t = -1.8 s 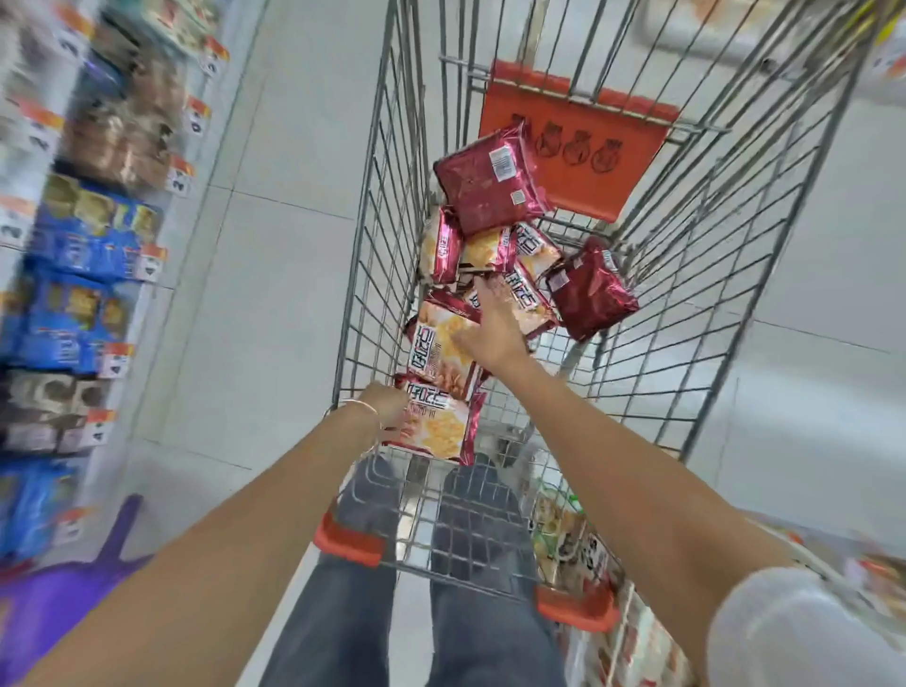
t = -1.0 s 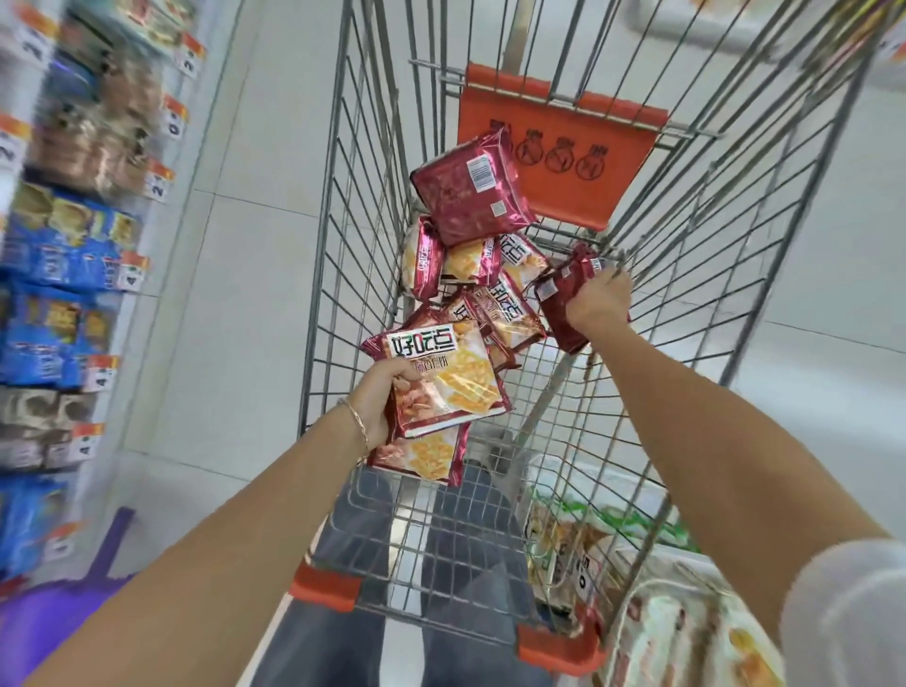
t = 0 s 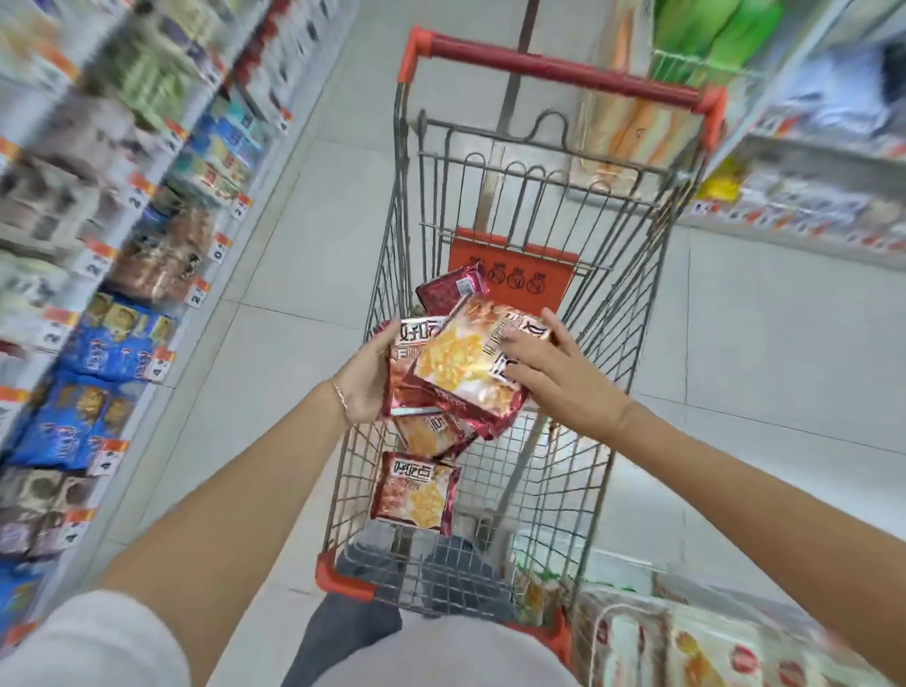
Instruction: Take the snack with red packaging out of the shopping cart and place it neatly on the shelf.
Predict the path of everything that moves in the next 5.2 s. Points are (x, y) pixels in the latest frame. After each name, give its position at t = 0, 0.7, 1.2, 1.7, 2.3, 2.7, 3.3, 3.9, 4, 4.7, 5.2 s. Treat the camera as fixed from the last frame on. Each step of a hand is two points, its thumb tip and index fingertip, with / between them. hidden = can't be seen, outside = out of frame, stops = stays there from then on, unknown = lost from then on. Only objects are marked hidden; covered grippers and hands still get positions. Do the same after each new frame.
red cracker packet: (418, 368) (422, 351) (467, 380) (549, 385) hidden hidden hidden hidden hidden hidden hidden
red cracker packet: (477, 360) (486, 330) (497, 351) (577, 364) hidden hidden hidden hidden hidden hidden hidden
left hand: (404, 316)/(434, 355) (402, 288)/(444, 356) (475, 345)/(474, 359) (584, 341)/(528, 322) unknown
right hand: (538, 371)/(507, 359) (508, 317)/(493, 302) (488, 314)/(506, 229) (602, 364)/(587, 383) unknown

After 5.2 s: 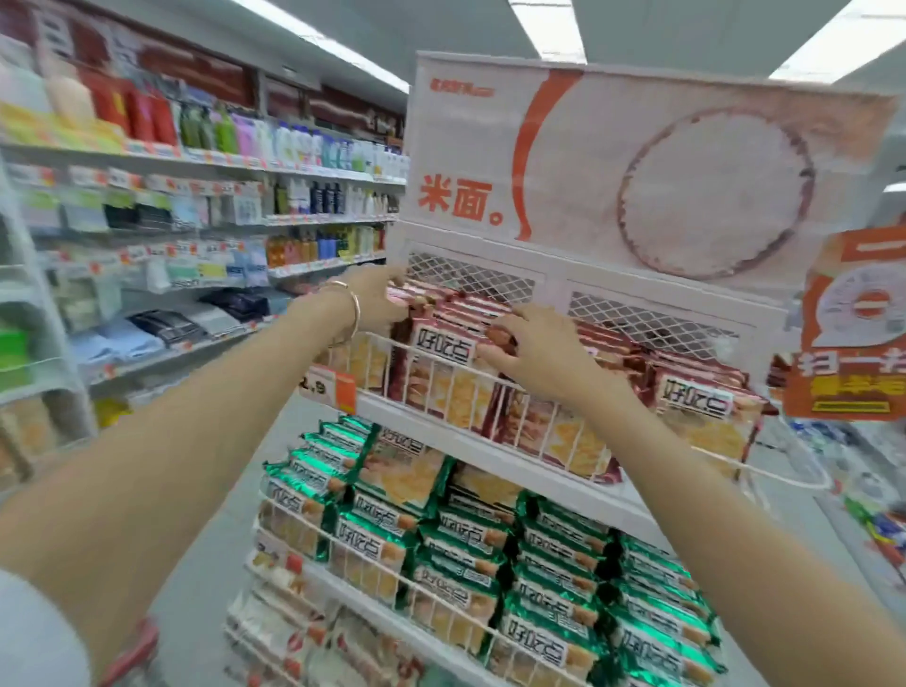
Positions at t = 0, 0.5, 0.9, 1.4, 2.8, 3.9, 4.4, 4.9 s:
left hand: (409, 311)/(403, 287) outside outside outside outside outside outside outside
right hand: (476, 345)/(495, 329) (59, 461)/(78, 429) outside outside/(9, 654) outside outside outside outside

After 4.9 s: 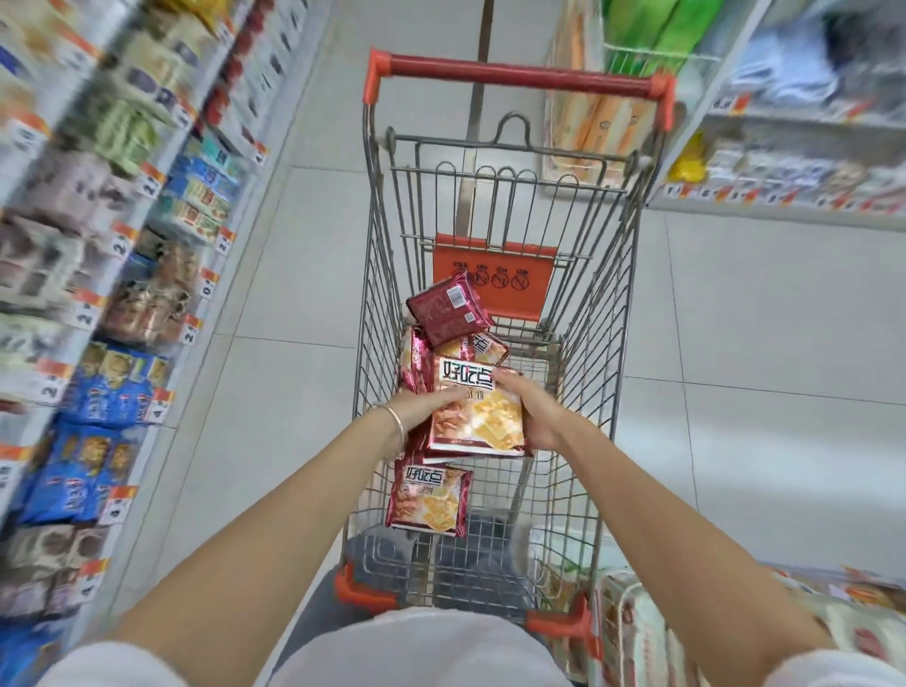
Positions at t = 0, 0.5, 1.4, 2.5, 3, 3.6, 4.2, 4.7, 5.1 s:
red cracker packet: (439, 432) (438, 459) hidden hidden hidden hidden hidden hidden hidden
red cracker packet: (477, 407) (471, 437) hidden hidden hidden hidden hidden hidden hidden
left hand: (469, 386)/(442, 411) (450, 452)/(439, 463) unknown
right hand: (480, 373)/(473, 390) (503, 446)/(500, 449) unknown

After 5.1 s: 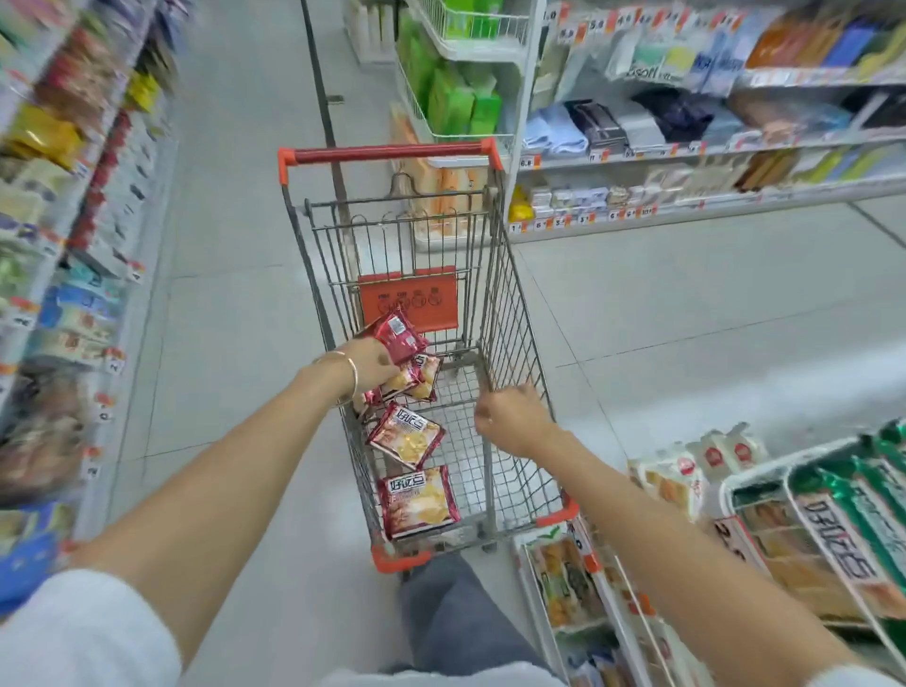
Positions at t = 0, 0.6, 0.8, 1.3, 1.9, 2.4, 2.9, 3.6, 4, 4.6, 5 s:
red cracker packet: (418, 500) (418, 500) (415, 498) (418, 489) (442, 431) (418, 504) (417, 507) (418, 496) (422, 454) (438, 398) (469, 370)
red cracker packet: (405, 435) (405, 435) (405, 435) (405, 435) (405, 435) (405, 435) (396, 439) (419, 412) (439, 409) (443, 380) (476, 349)
left hand: (399, 370)/(387, 384) (410, 414)/(407, 425) (405, 407)/(398, 417) (395, 414)/(397, 420) (438, 410)/(429, 445) (417, 478)/(389, 508) (414, 493)/(404, 504) (411, 476)/(402, 502) (385, 421)/(408, 462) (429, 365)/(421, 386) (478, 305)/(445, 328)
right hand: (478, 418)/(481, 424) (458, 487)/(466, 486) (427, 497)/(456, 498) (423, 496)/(436, 502) (455, 428)/(455, 441) (444, 419)/(451, 423) (422, 449)/(430, 442) (430, 412)/(433, 406) (446, 385)/(441, 396) (434, 346)/(434, 380) (482, 345)/(478, 348)

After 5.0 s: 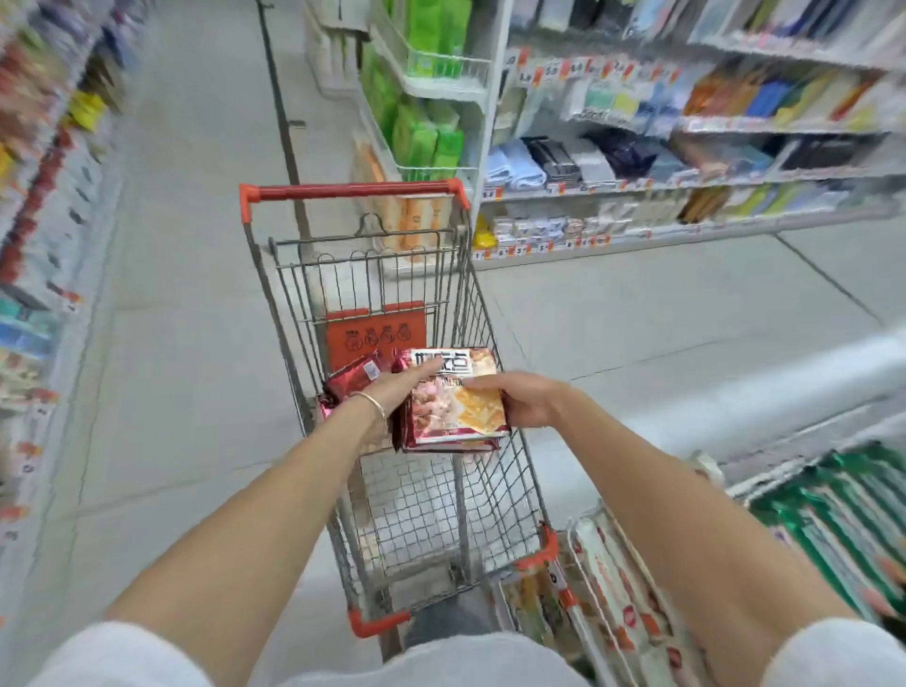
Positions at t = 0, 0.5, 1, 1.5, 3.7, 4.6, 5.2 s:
red cracker packet: (446, 419) (790, 478) hidden hidden hidden hidden hidden
red cracker packet: (453, 397) outside hidden hidden hidden hidden hidden
red cracker packet: (354, 378) (354, 378) (354, 378) (354, 378) (354, 378) (354, 378) (374, 418)
left hand: (455, 355)/(420, 373) (850, 418)/(820, 417) unknown
right hand: (459, 393)/(454, 393) (900, 457)/(844, 437) unknown

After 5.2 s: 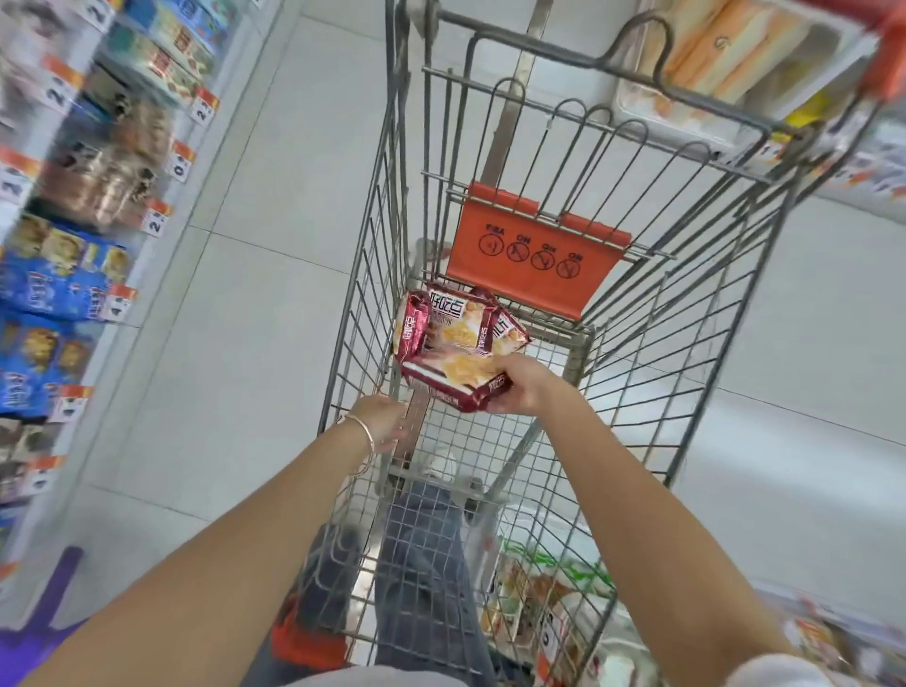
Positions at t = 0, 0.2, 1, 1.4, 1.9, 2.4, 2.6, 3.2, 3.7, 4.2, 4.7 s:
red cracker packet: (456, 374) (488, 407) (421, 422) (422, 431) (435, 442) (457, 493) (499, 618) hidden hidden hidden hidden
red cracker packet: (459, 320) (459, 320) (464, 323) (507, 351) (493, 454) outside hidden hidden hidden hidden hidden
left hand: (402, 411)/(405, 414) (397, 407)/(405, 414) (427, 411)/(415, 418) (423, 420)/(414, 424) (424, 388)/(412, 404) (476, 503)/(457, 467) (537, 644)/(522, 560) unknown
right hand: (480, 377)/(480, 371) (504, 406)/(524, 334) (462, 325)/(502, 328) (514, 349)/(525, 350) (503, 423)/(484, 423) (537, 470)/(513, 466) (620, 601)/(576, 573) unknown

